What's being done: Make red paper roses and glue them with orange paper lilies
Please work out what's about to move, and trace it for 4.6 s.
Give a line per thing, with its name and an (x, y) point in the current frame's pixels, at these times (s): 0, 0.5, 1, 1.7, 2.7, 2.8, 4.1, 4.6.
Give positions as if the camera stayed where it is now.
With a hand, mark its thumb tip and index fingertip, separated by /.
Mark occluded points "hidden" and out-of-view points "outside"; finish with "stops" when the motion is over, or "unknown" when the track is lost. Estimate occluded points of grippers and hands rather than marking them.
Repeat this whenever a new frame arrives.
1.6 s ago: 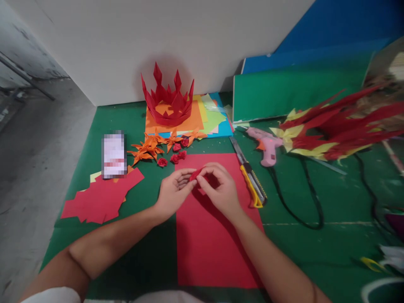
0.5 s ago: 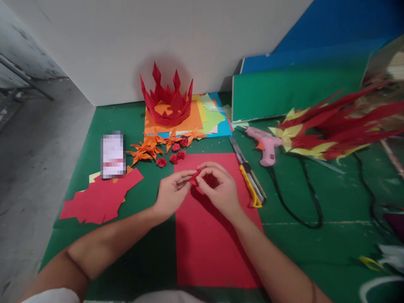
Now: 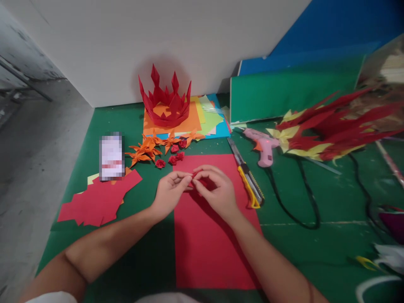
left hand: (194, 175)/(190, 178) (194, 176)/(191, 178) (195, 183)/(196, 179) (193, 178)/(189, 167) (190, 187)/(194, 167) (191, 187)/(195, 167) (194, 180)/(200, 174) (193, 177)/(197, 178)
right hand: (196, 178)/(196, 181) (195, 181)/(199, 178) (201, 175)/(199, 178) (198, 177)/(193, 175) (195, 178)/(192, 174) (195, 178)/(192, 175) (198, 176)/(200, 180) (194, 179)/(198, 173)

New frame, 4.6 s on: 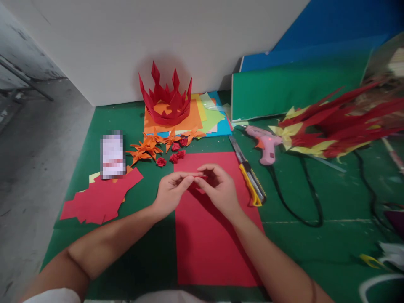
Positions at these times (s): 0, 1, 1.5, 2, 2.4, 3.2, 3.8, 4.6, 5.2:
small folded red paper piece: (198, 177) (205, 183) (186, 173) (186, 174) (191, 175) (192, 178) (191, 178) (191, 177) (194, 171)
left hand: (194, 175)/(198, 176) (205, 195)/(210, 180) (190, 173)/(187, 167) (189, 171)/(182, 167) (191, 172)/(187, 169) (197, 180)/(190, 171) (195, 176)/(187, 172) (195, 175)/(181, 168) (191, 171)/(183, 168)
right hand: (194, 177)/(199, 171) (205, 172)/(208, 182) (194, 179)/(195, 180) (192, 180)/(192, 177) (199, 174)/(199, 177) (201, 173)/(202, 177) (199, 174)/(200, 174) (200, 175)/(199, 168) (206, 171)/(201, 172)

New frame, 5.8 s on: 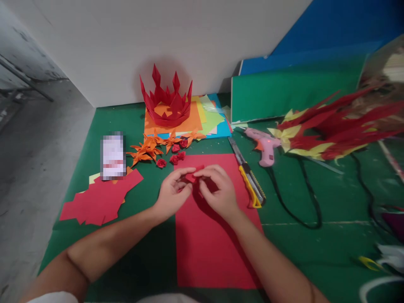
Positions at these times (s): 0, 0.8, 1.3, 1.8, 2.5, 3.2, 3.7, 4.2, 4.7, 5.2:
small folded red paper piece: (194, 176) (191, 174) (193, 174) (195, 176) (197, 178) (199, 178) (198, 185) (198, 179) (194, 181) (191, 180)
left hand: (194, 184)/(195, 170) (190, 181)/(192, 164) (192, 182)/(195, 166) (193, 183)/(196, 171) (196, 180)/(195, 173) (194, 178)/(197, 177) (198, 178)/(191, 182) (200, 181)/(191, 181) (194, 174)/(190, 184) (192, 171)/(188, 183)
right hand: (203, 178)/(195, 177) (197, 180)/(194, 176) (198, 178)/(194, 171) (200, 176)/(198, 178) (198, 176)/(199, 180) (196, 176)/(200, 173) (197, 177)/(200, 181) (202, 175)/(208, 167) (199, 177)/(200, 178) (198, 179)/(194, 181)

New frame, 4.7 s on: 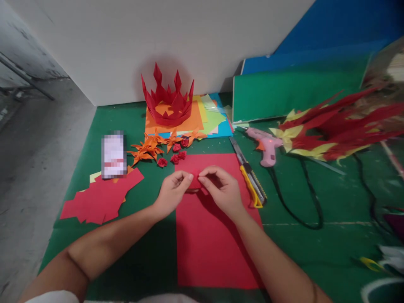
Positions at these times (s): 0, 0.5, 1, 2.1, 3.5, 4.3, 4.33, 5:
left hand: (195, 174)/(191, 183) (193, 171)/(189, 183) (193, 171)/(186, 182) (203, 182)/(196, 187) (200, 180)/(198, 183) (195, 181)/(190, 172) (196, 181)/(190, 172) (197, 184)/(193, 179)
right hand: (200, 177)/(201, 178) (199, 178)/(195, 180) (195, 183)/(191, 182) (200, 177)/(202, 179) (201, 182)/(207, 172) (197, 195)/(199, 182) (197, 196)/(199, 182) (193, 192)/(201, 189)

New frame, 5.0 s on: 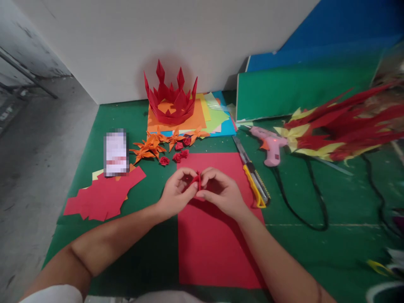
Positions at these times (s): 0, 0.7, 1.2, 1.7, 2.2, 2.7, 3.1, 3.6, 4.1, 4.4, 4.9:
left hand: (200, 182)/(196, 177) (193, 173)/(192, 175) (198, 177)/(192, 176) (196, 175)/(191, 171) (202, 180)/(193, 172) (204, 184)/(197, 179) (200, 177)/(191, 172) (198, 176)/(188, 169) (203, 178)/(189, 171) (201, 179)/(193, 176) (192, 168)/(190, 176)
right hand: (196, 191)/(203, 187) (202, 178)/(203, 177) (201, 176)/(201, 167) (197, 179)/(199, 178) (200, 178)/(203, 177) (204, 177)/(207, 180) (206, 171)/(206, 173) (196, 181)/(204, 188) (203, 175)/(207, 182) (200, 177)/(206, 180) (198, 176)/(202, 183)

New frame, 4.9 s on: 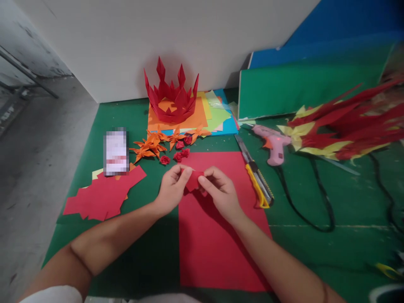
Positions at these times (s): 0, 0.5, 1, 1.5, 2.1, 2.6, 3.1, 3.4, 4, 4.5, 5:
small folded red paper piece: (194, 179) (196, 174) (197, 175) (196, 176) (197, 176) (200, 179) (201, 178) (201, 178) (204, 183) (198, 174) (196, 172)
left hand: (193, 167)/(191, 175) (201, 173)/(194, 167) (199, 171)/(192, 170) (198, 169)/(189, 171) (197, 169)/(190, 171) (201, 173)/(195, 174) (199, 170)/(196, 172) (200, 173)/(196, 173) (204, 185)/(195, 183) (198, 170)/(188, 172) (204, 177)/(197, 172)
right hand: (199, 175)/(203, 182) (204, 174)/(207, 167) (206, 174)/(205, 177) (201, 176)/(200, 178) (202, 174)/(199, 176) (202, 176)/(206, 169) (203, 173)/(211, 167) (202, 174)/(213, 167) (205, 174)/(214, 166) (201, 177)/(210, 163) (206, 172)/(203, 171)

